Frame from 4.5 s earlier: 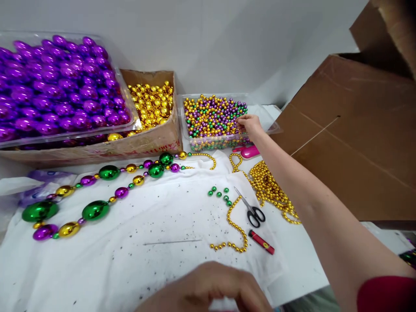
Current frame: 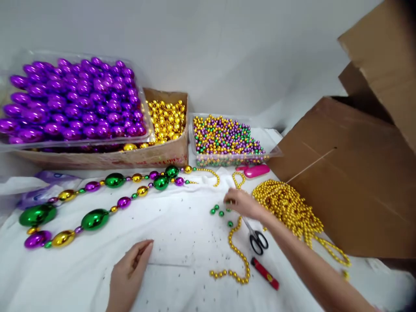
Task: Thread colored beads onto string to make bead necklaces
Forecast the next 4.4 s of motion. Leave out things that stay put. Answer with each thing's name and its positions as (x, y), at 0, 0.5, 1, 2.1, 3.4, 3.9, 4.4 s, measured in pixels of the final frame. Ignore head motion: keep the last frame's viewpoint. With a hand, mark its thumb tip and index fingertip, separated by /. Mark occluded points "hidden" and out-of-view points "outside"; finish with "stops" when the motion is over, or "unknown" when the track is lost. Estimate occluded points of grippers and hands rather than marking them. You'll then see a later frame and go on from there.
handful of small gold beads: hidden hidden hidden (209, 146) (199, 168) (198, 183) (188, 191)
left hand: (153, 247)/(151, 243) (175, 225)/(173, 223) (191, 224)/(191, 226) (203, 137)/(213, 135) (202, 159)/(206, 157) (194, 171)/(203, 168) (185, 180)/(193, 177)
right hand: (229, 199)/(225, 200) (222, 146)/(218, 148) (208, 146)/(209, 142) (215, 149)/(205, 144) (224, 139)/(225, 140) (217, 148)/(217, 145) (225, 138)/(223, 138)

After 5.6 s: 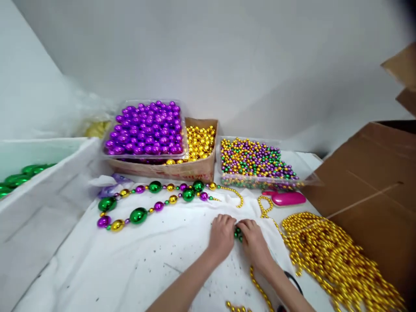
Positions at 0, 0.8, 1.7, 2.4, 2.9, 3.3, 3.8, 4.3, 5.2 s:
handful of large gold beads: hidden hidden hidden (236, 214) (237, 220) (237, 220) (233, 223) (243, 222) (243, 222)
left hand: (233, 227)/(239, 224) (217, 228)/(217, 216) (218, 229)/(219, 221) (196, 207)/(197, 204) (157, 158)/(162, 157) (171, 146)/(169, 139) (164, 141)/(167, 136) (123, 143)/(113, 140) (90, 142)/(103, 145)
right hand: (244, 238)/(231, 229) (195, 156)/(195, 150) (191, 153)/(193, 151) (243, 223)/(232, 215) (189, 156)/(189, 152) (196, 147)/(195, 141) (232, 229)/(224, 220) (242, 229)/(232, 219) (171, 153)/(170, 152)

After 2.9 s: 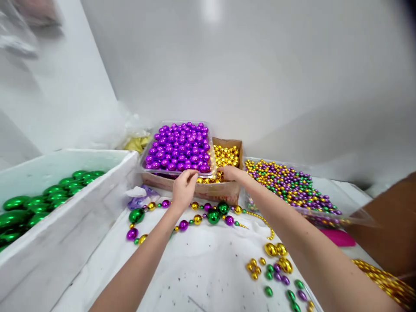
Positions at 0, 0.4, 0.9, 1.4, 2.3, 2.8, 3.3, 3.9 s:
handful of large gold beads: (278, 255) (278, 255) (268, 256) (276, 256) stops
handful of large purple beads: hidden hidden hidden hidden (148, 172) (208, 250) (261, 246) (259, 254)
left hand: (195, 175)/(198, 174) (203, 163)/(201, 156) (198, 157)/(200, 153) (162, 157)/(153, 154) (142, 157)/(151, 159) (208, 229)/(215, 233) (258, 235)/(259, 234) (254, 234)/(260, 233)
right hand: (218, 173)/(217, 170) (226, 166)/(224, 159) (268, 263)/(257, 250) (276, 265)/(263, 250) (204, 171)/(203, 169) (215, 171)/(216, 165) (267, 247)/(260, 235) (312, 302)/(302, 287)

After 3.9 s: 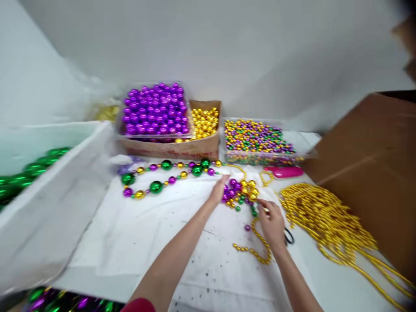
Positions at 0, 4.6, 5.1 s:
large green oval bead: hidden (209, 186) (219, 211)
right hand: (262, 208)/(258, 202) (204, 192)/(203, 181) (221, 216)/(220, 218)

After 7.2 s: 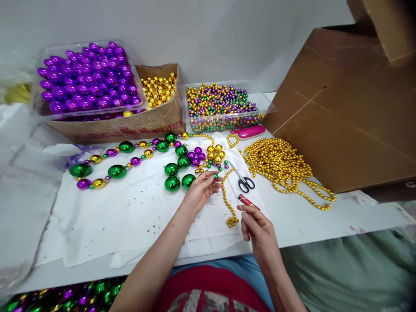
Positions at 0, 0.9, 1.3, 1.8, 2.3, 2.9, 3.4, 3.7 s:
long thin beading needle: (234, 192) (220, 204) (228, 190) (229, 195) (228, 197) stops
small green bead: (216, 177) (201, 184) (229, 208) (235, 208) (234, 211) stops
large gold bead: hidden hidden hidden (218, 164) (213, 168) (211, 170) (215, 176) (216, 179)
left hand: (215, 177)/(218, 172) (200, 186)/(203, 183) (209, 171)/(210, 171) (218, 163)/(217, 161) (210, 168)/(212, 167) (208, 170)/(210, 168) (213, 178)/(215, 171) (214, 181)/(218, 173)
right hand: (244, 212)/(239, 209) (229, 227)/(227, 224) (229, 214)/(230, 215) (238, 216)/(235, 216) (238, 221)/(235, 220) stops

